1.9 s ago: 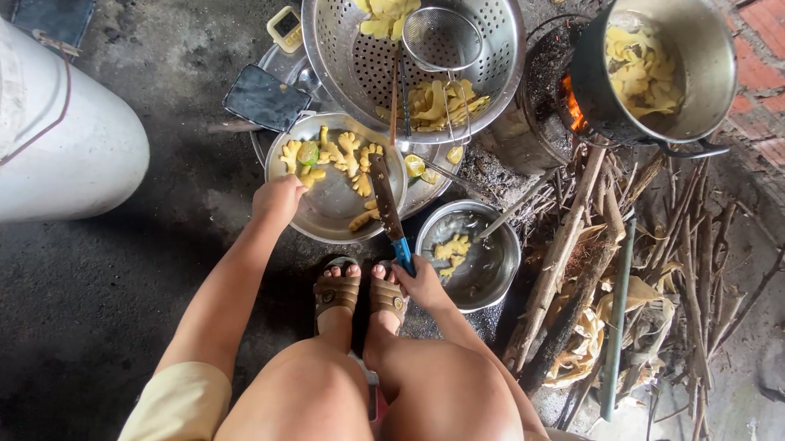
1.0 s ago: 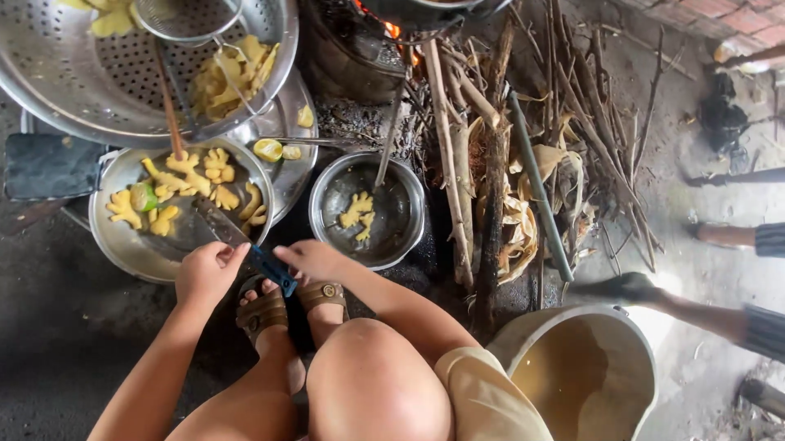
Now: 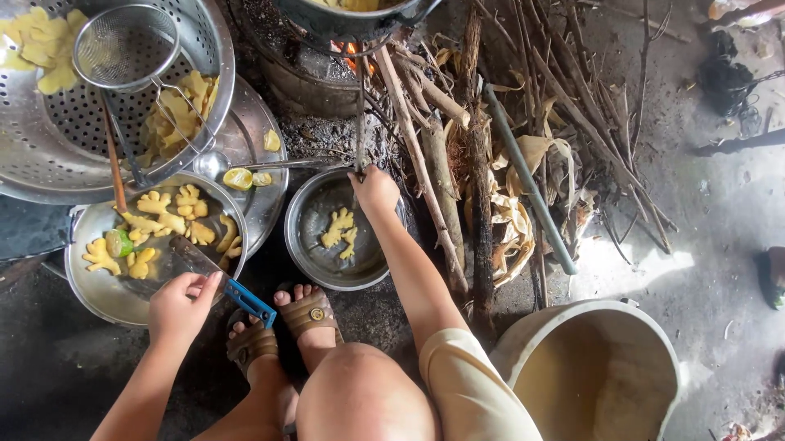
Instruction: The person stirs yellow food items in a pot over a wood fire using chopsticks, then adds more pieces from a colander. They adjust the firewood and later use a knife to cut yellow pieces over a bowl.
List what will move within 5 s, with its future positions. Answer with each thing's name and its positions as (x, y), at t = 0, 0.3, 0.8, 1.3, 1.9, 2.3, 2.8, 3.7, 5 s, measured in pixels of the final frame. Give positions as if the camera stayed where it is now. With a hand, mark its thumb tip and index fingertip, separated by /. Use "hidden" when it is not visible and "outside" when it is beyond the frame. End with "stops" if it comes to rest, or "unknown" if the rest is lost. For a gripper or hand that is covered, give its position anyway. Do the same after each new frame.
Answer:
short thin stick: (361, 116) (368, 113) (386, 100) (395, 86) (384, 95) (386, 103) (396, 132) stops
long pale stick: (421, 167) (421, 167) (421, 167) (421, 167) (421, 167) (421, 167) (432, 153) (440, 159) (445, 171)
left hand: (219, 278)/(205, 282) (217, 276)/(204, 281) (215, 273)/(206, 278) (211, 271)/(205, 279) (207, 273)/(205, 279) (207, 274)/(205, 280) (206, 275)/(205, 282) (202, 279)/(202, 283) (194, 282)/(200, 286)
right hand: (350, 176)/(365, 178) (368, 181)/(380, 178) (416, 152)/(428, 152) (430, 127)/(432, 131) (412, 138)/(413, 139) (408, 138)/(416, 133) (420, 169)/(431, 159) (452, 171)/(456, 168) (441, 188)/(452, 164)

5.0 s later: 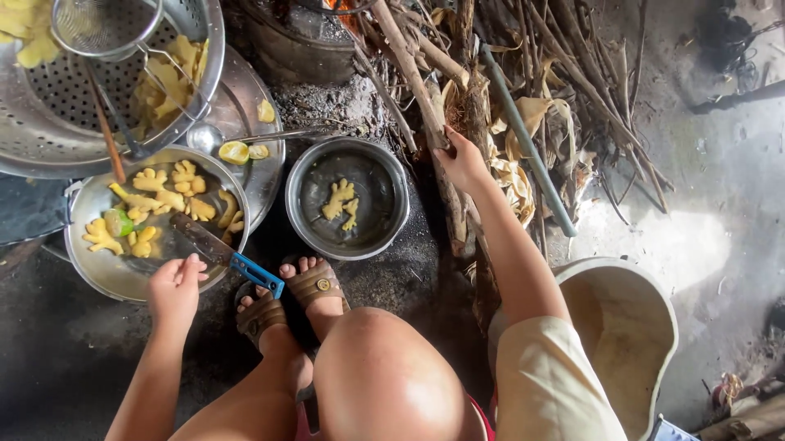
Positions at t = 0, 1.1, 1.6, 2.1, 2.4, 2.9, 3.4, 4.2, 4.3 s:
long pale stick: (439, 135) (472, 132) (469, 123) (458, 115) stops
left hand: (193, 259)/(199, 263) (193, 258)/(202, 264) (185, 258)/(195, 266) (185, 257)/(193, 264) (181, 261)/(185, 264) (174, 272)/(180, 276) (70, 278)/(71, 278) (164, 261)/(146, 260) (163, 256)/(151, 250)
right hand: (435, 152)/(446, 128) (477, 153)/(480, 126) (462, 129)/(463, 102) (461, 132)/(460, 102) (448, 145)/(452, 123) (285, 252)/(273, 244) (253, 293)/(243, 239) (277, 275)/(277, 262) (272, 280)/(278, 261)

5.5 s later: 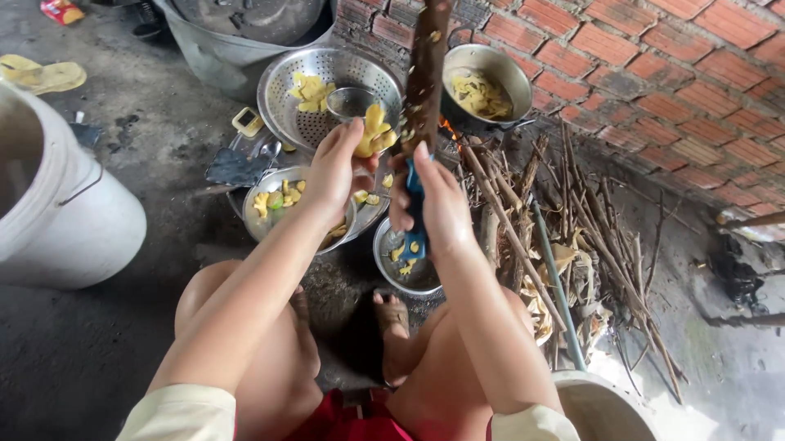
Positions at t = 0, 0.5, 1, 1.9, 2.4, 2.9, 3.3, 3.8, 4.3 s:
blue-handled knife: (421, 123) (413, 144) (411, 132) (406, 145) (408, 155) (435, 132) (418, 120) (400, 118) (402, 116)
left hand: (357, 123)/(372, 137) (371, 130)/(380, 127) (369, 129)/(379, 122) (374, 134)/(381, 125) (380, 134)/(386, 127) (368, 127)/(375, 123) (377, 133)/(380, 129) (381, 144)/(372, 129) (380, 145)/(377, 131)
right hand: (425, 143)/(390, 164) (413, 167)/(388, 181) (407, 162)/(386, 176) (401, 163)/(378, 179) (417, 158)/(393, 173) (439, 148)/(413, 159) (411, 160)/(394, 170) (399, 171)/(402, 168) (401, 163)/(397, 170)

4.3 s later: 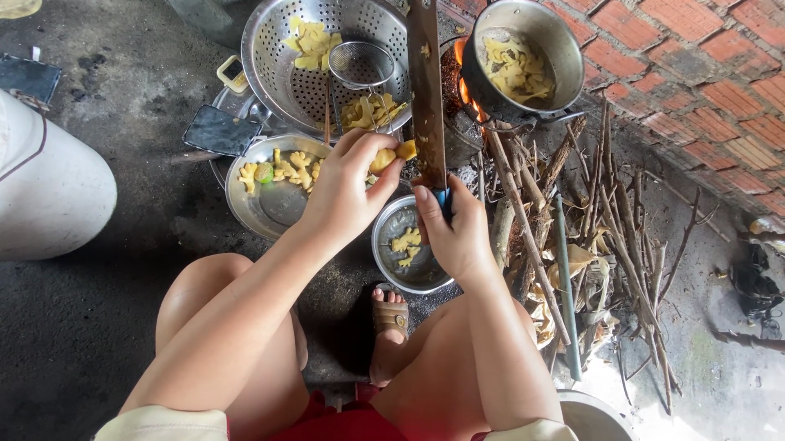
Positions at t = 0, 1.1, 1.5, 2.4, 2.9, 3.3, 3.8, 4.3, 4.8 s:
blue-handled knife: (429, 123) (377, 138) (377, 140) (404, 131) (383, 155) (381, 154) (381, 151) (425, 132) (392, 153)
knobby peeled ginger piece: (391, 154) (396, 150) (398, 149) (359, 150) (382, 143) (381, 145) (374, 141) (354, 126) (365, 135)
left hand: (398, 160)/(396, 143) (404, 163)/(380, 170) (411, 163)/(391, 164) (379, 141)/(373, 133) (389, 152)/(374, 153) (382, 154)/(366, 163) (372, 150)/(360, 162) (360, 125)/(354, 112) (370, 130)/(361, 132)
right hand: (422, 187)/(416, 192) (408, 217)/(432, 194) (407, 216)/(432, 199) (427, 205)/(458, 190) (417, 220)/(446, 202) (418, 220)/(447, 202) (419, 217)/(448, 199) (448, 211)/(455, 195) (436, 226)/(432, 208)

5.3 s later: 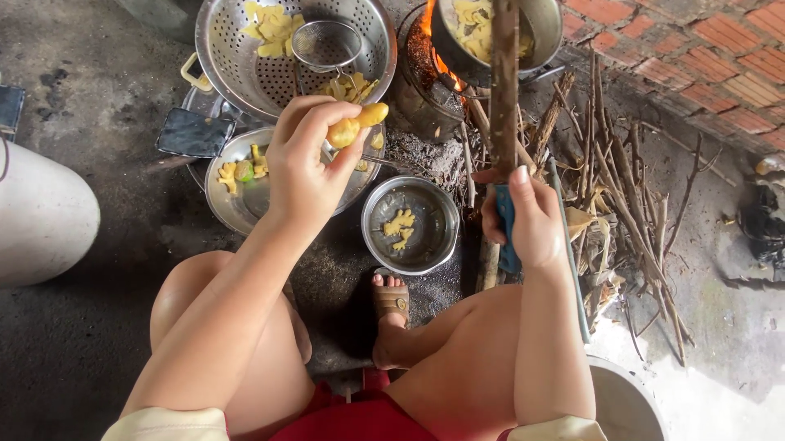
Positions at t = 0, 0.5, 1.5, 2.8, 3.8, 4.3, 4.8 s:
blue-handled knife: (504, 129) (492, 134) (393, 153) (376, 157) (372, 169) stops
knobby peeled ginger piece: (357, 124) (378, 130) (386, 123) (383, 125) (386, 139) (383, 140) (376, 139)
left hand: (363, 122)/(357, 110) (390, 140)/(360, 116) (375, 140)/(378, 120) (367, 146)/(368, 114) (362, 153)/(378, 123) (356, 152)/(374, 123) (349, 148)/(368, 126)
right hand: (523, 165)/(476, 181) (512, 182)/(459, 198) (437, 228)/(435, 192) (423, 216)/(447, 179) stops

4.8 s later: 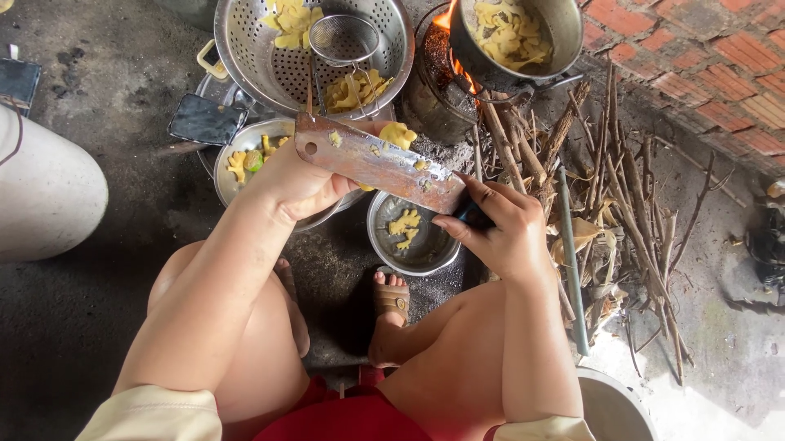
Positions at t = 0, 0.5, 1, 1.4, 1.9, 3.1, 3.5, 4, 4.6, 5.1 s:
blue-handled knife: (390, 170) (394, 167) (474, 129) (474, 124) (479, 124) (447, 217) (451, 213) (452, 204) stops
knobby peeled ginger piece: (395, 138) (377, 117) (400, 164) (410, 183) (414, 159) (381, 162) (382, 162) (380, 155) stops
left hand: (368, 146)/(387, 125) (345, 124)/(360, 113) (387, 148)/(402, 159) (397, 167)/(417, 179) (387, 131)/(419, 163) (372, 158)/(390, 136) (369, 166)/(379, 132) (367, 159)/(371, 127) stops
right hand: (440, 221)/(464, 182) (438, 223)/(463, 185) (450, 180)/(448, 166) (440, 181)/(438, 169) (446, 170)/(438, 168) (482, 248)/(513, 221) (488, 243)/(525, 224) (485, 239)/(525, 224) stops

